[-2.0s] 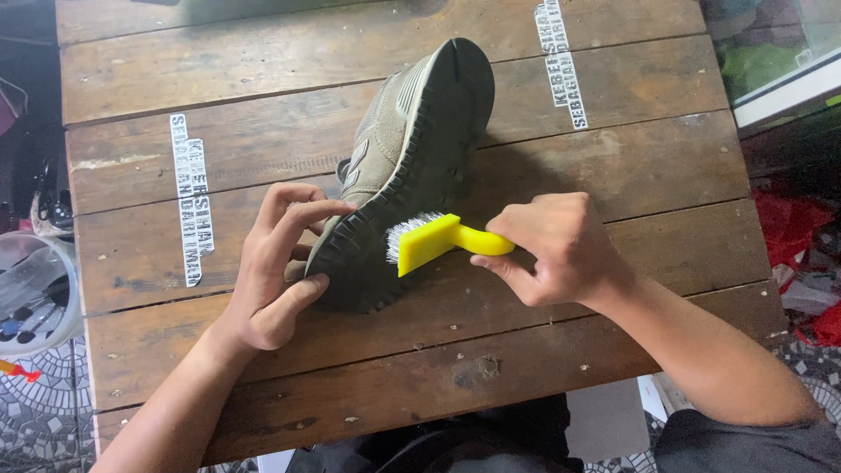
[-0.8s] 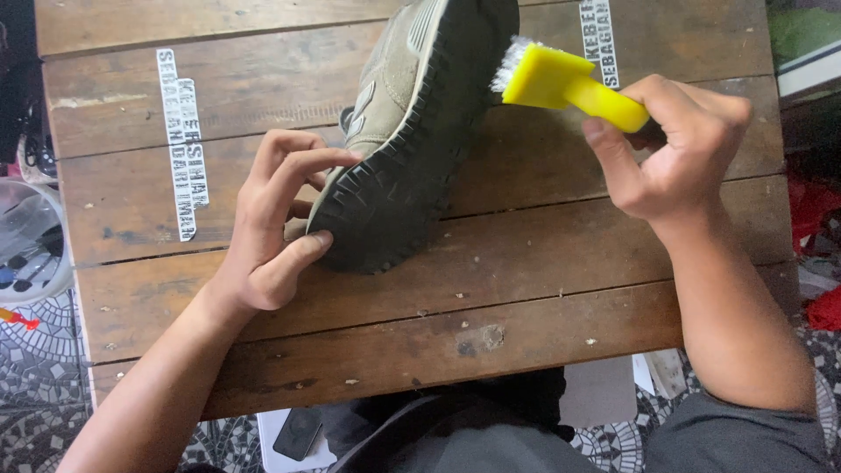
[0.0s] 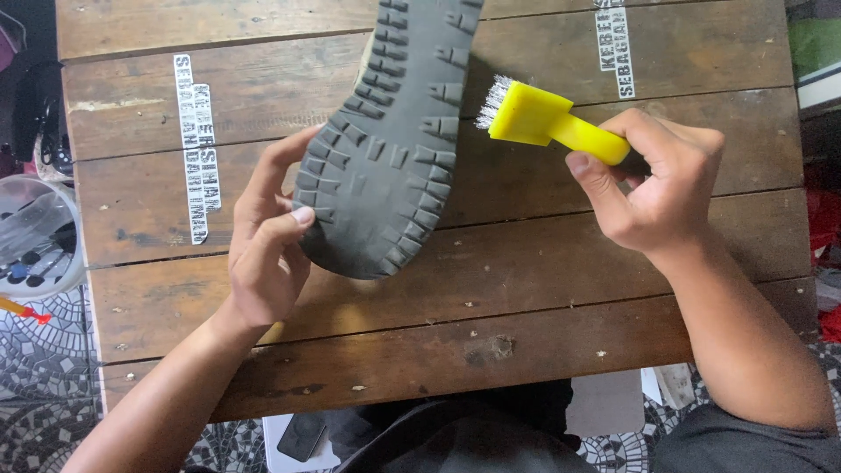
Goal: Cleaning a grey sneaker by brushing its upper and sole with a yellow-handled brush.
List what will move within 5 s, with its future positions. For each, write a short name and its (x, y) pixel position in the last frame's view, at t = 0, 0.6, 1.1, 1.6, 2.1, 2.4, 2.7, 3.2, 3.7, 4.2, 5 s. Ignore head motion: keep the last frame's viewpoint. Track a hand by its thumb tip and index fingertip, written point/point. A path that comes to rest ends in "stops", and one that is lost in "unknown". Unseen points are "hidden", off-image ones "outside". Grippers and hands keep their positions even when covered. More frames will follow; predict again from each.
grey sneaker: (398, 131) (396, 128) (397, 127) (414, 134) (422, 126) (435, 150) (422, 160) (417, 161) (401, 201) (387, 243) (391, 249)
yellow-handled brush: (559, 126) (555, 136) (550, 140) (518, 186) (569, 120) (614, 89) (580, 97) (574, 98) (584, 119) (542, 172) (528, 199)
left hand: (308, 223)/(326, 135) (304, 222)/(322, 140) (303, 222)/(323, 139) (313, 231)/(343, 156) (320, 229)/(352, 162) (336, 269)/(392, 225) (336, 246)/(325, 170) (388, 179)/(368, 76) (427, 191)/(375, 186) (375, 186)/(338, 218) (385, 188)/(330, 221)
right hand: (571, 151)/(599, 159) (566, 160)/(592, 164) (562, 165)/(588, 168) (539, 205)/(563, 189) (571, 168)/(600, 147) (618, 114)/(636, 138) (582, 122)/(613, 149) (576, 126)/(611, 151) (595, 157)/(609, 167) (554, 192)/(574, 200) (537, 219)/(554, 206)

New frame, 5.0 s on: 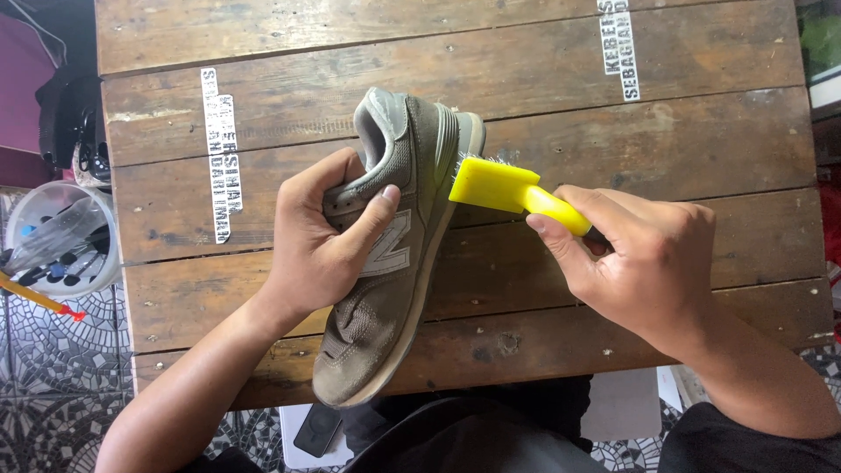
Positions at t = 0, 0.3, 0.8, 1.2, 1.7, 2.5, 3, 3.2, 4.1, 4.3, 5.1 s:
grey sneaker: (398, 243) (394, 243) (386, 232) (373, 222) (370, 220) (366, 230) (382, 256) stops
yellow-handled brush: (530, 197) (520, 207) (542, 174) (591, 118) (573, 133) (481, 170) (550, 187) (528, 194) (502, 204) (510, 187) (503, 188)
left hand: (392, 186)/(341, 217) (389, 184)/(341, 213) (378, 174)/(335, 202) (369, 168)/(348, 156) (380, 176)/(362, 169) (376, 175)/(354, 163) (426, 222)/(402, 196) (428, 224)/(408, 197) (424, 218)/(404, 195) stops
right hand: (538, 216)/(555, 204) (522, 229)/(542, 209) (542, 203)/(559, 179) (607, 137)/(617, 146) (603, 145)/(589, 155) (471, 158)/(471, 169) (557, 185)/(522, 176) (535, 184)/(501, 197) (519, 197)/(481, 216) (513, 198)/(485, 207) (515, 188)/(484, 208)

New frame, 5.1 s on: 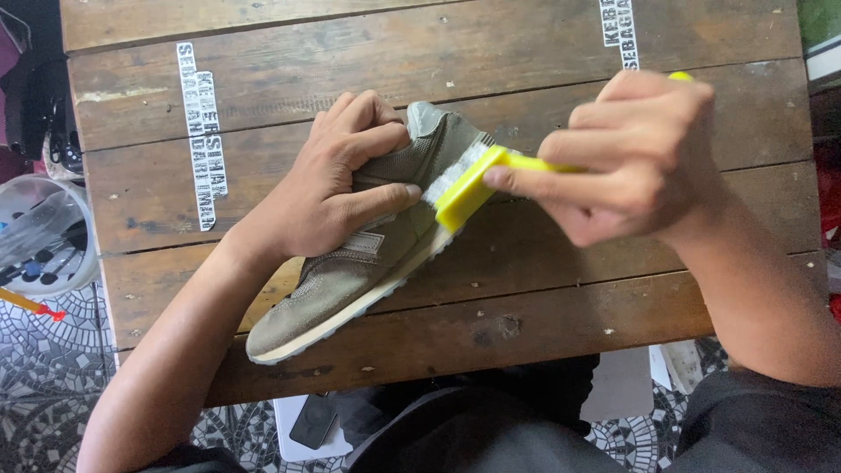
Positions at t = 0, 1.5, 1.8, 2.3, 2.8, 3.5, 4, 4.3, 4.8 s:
yellow-handled brush: (506, 162) (515, 160) (506, 177) (526, 151) (506, 172) (506, 196) (510, 193) (528, 159) (504, 197)
right hand: (519, 160)/(486, 184) (525, 164)/(485, 175) (523, 176)/(481, 194) (530, 158)/(493, 172) (535, 160)/(482, 176) (523, 173)/(484, 184) (520, 166)/(494, 181) (521, 172)/(490, 183) (515, 179)/(477, 194)

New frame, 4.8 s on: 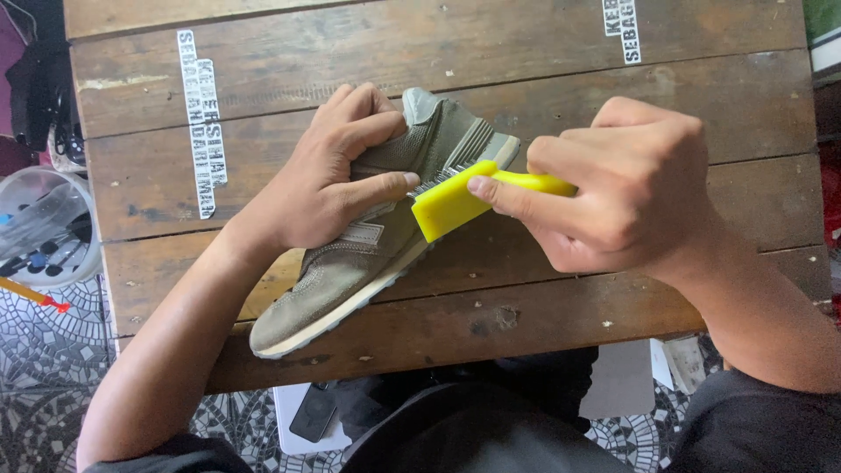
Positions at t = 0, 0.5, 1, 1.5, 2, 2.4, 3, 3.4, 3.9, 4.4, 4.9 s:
yellow-handled brush: (499, 180) (529, 141) (553, 133) (519, 144) (496, 153) (493, 147) (488, 147) (483, 146) (493, 146) (501, 142) (484, 143)
right hand: (511, 162)/(473, 177) (521, 126)/(508, 140) (558, 157)/(517, 118) (476, 159)/(509, 132) (469, 157)/(511, 145) (508, 96)/(553, 164) (460, 117)/(518, 146) (442, 135)/(500, 142) (465, 119)/(534, 150) (478, 115)/(550, 148) (459, 122)/(516, 144)

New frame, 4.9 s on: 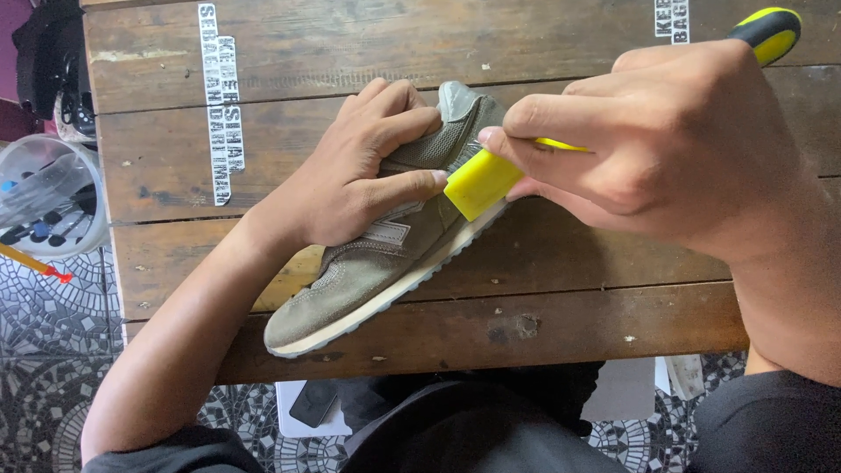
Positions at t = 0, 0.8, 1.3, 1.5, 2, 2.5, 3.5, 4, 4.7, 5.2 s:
yellow-handled brush: (526, 150) (533, 150) (534, 144) (534, 144) (539, 153) (538, 146) (541, 145) (528, 145) (519, 159) (506, 157)
left hand: (450, 178)/(421, 163) (453, 179)/(425, 162) (453, 180)/(427, 163) (452, 179)/(427, 163) (452, 180)/(424, 165) (452, 182)/(435, 156) (449, 179)/(427, 159) (449, 177)/(416, 158) (455, 178)/(435, 152) (452, 176)/(434, 153)
right hand: (500, 125)/(560, 153) (503, 121)/(557, 147) (495, 137)/(541, 157) (494, 137)/(538, 157) (502, 120)/(561, 155) (491, 139)/(553, 152) (494, 128)/(564, 148) (489, 126)/(554, 146) (488, 135)/(539, 156) (470, 140)/(557, 167)

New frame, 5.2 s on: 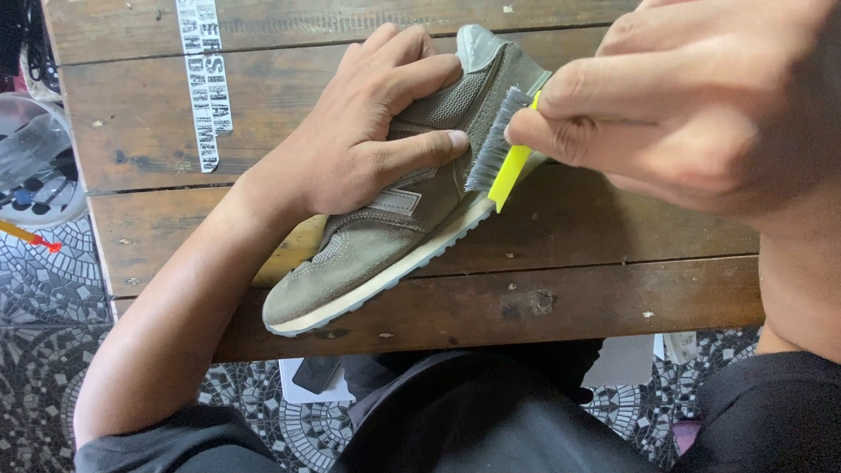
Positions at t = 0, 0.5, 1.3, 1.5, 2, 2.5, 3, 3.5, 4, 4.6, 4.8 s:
yellow-handled brush: (539, 118) (566, 111) (566, 126) (566, 125) (569, 112) (569, 107) (552, 121) (570, 103) (563, 122) (572, 120) (553, 135)
right hand: (496, 96)/(598, 131) (523, 74)/(636, 124) (545, 111)/(576, 116) (549, 122)/(559, 116) (562, 68)/(637, 122) (557, 86)/(593, 105) (543, 94)/(577, 120) (555, 51)/(678, 127) (536, 84)/(652, 117) (551, 57)/(671, 132) (540, 86)/(610, 136)

